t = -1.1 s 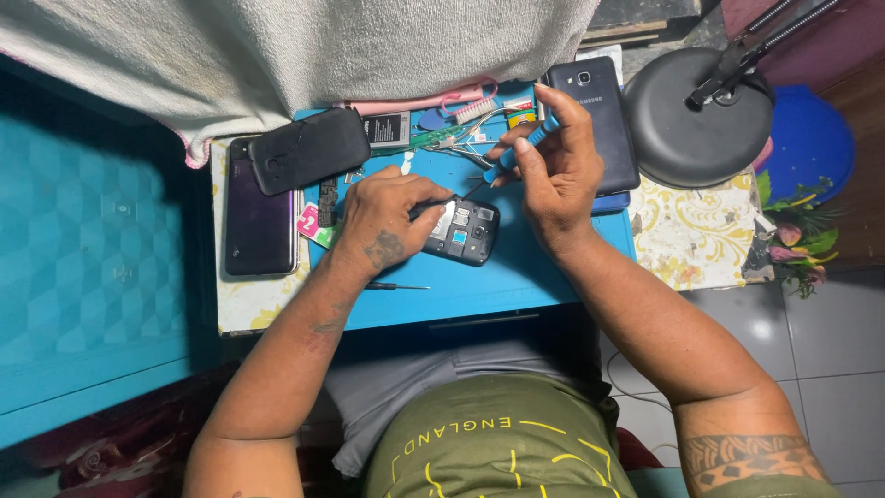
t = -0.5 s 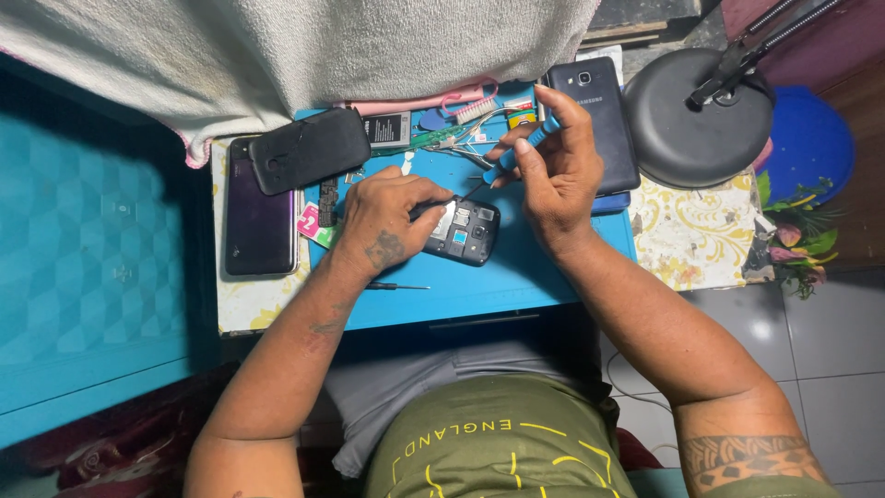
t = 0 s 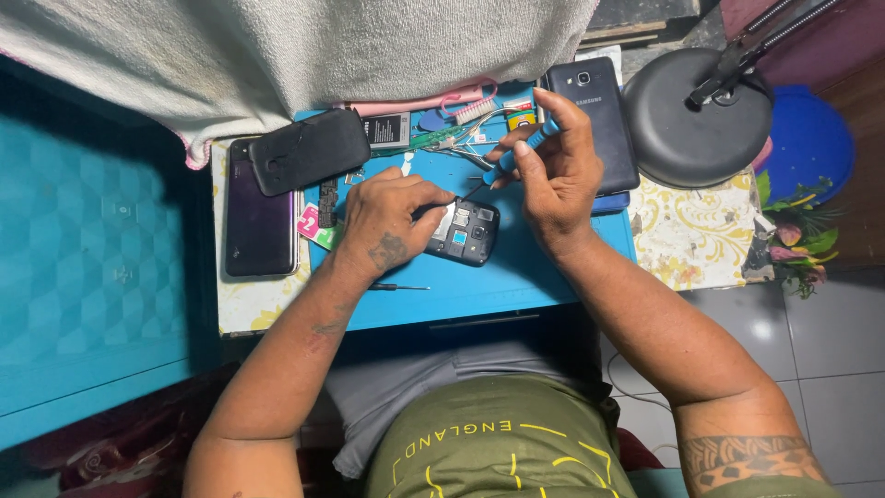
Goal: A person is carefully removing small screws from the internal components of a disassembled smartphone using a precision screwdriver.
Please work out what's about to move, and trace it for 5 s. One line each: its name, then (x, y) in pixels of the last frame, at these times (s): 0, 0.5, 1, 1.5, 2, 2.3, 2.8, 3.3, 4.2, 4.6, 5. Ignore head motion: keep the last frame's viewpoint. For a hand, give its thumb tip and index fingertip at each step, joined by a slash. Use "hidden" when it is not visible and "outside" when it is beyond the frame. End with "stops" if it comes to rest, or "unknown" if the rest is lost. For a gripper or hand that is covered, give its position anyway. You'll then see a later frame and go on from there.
blue-handled precision screwdriver: (509, 160) (510, 160) (508, 162) (505, 162) (474, 197) (469, 198) (465, 199) hidden hidden hidden (467, 186)
left hand: (439, 208)/(448, 198) (439, 209)/(449, 201) (440, 209)/(448, 201) (442, 207)/(448, 201) (445, 209)/(446, 206) (445, 210)/(447, 209) (447, 208)/(449, 208) (442, 209)/(442, 212) stops
right hand: (521, 143)/(539, 94) (525, 142)/(543, 94) (522, 148)/(537, 99) (518, 149)/(533, 101) (476, 201)/(473, 175) (477, 203)/(472, 173) (475, 201)/(453, 172) (469, 216)/(447, 195) (448, 189)/(413, 170) (455, 183)/(426, 169) (464, 182)/(446, 144)

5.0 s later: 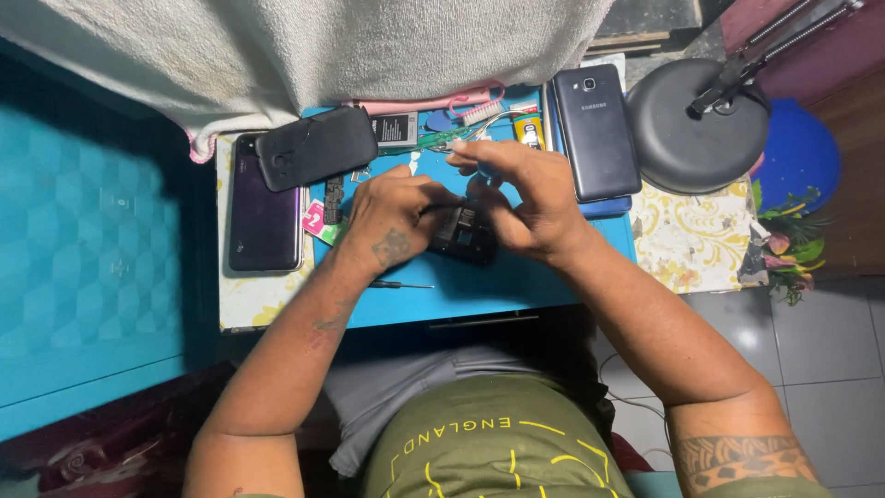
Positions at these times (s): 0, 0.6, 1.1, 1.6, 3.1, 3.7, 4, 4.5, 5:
blue-handled precision screwdriver: (477, 185) (487, 176) (499, 176) (515, 163) (516, 169) (515, 169) (512, 174) (496, 194) (493, 194)
left hand: (450, 206)/(443, 214) (451, 206)/(446, 216) (446, 204)/(448, 208) (446, 196)/(452, 190) (448, 211)/(450, 205) stops
right hand: (473, 182)/(459, 144) (489, 182)/(484, 135) (497, 178)/(499, 140) (525, 153)/(549, 104) (528, 156)/(552, 107) (524, 159)/(546, 111) (521, 166)/(537, 121) (507, 194)/(518, 162) (505, 193)/(510, 163)

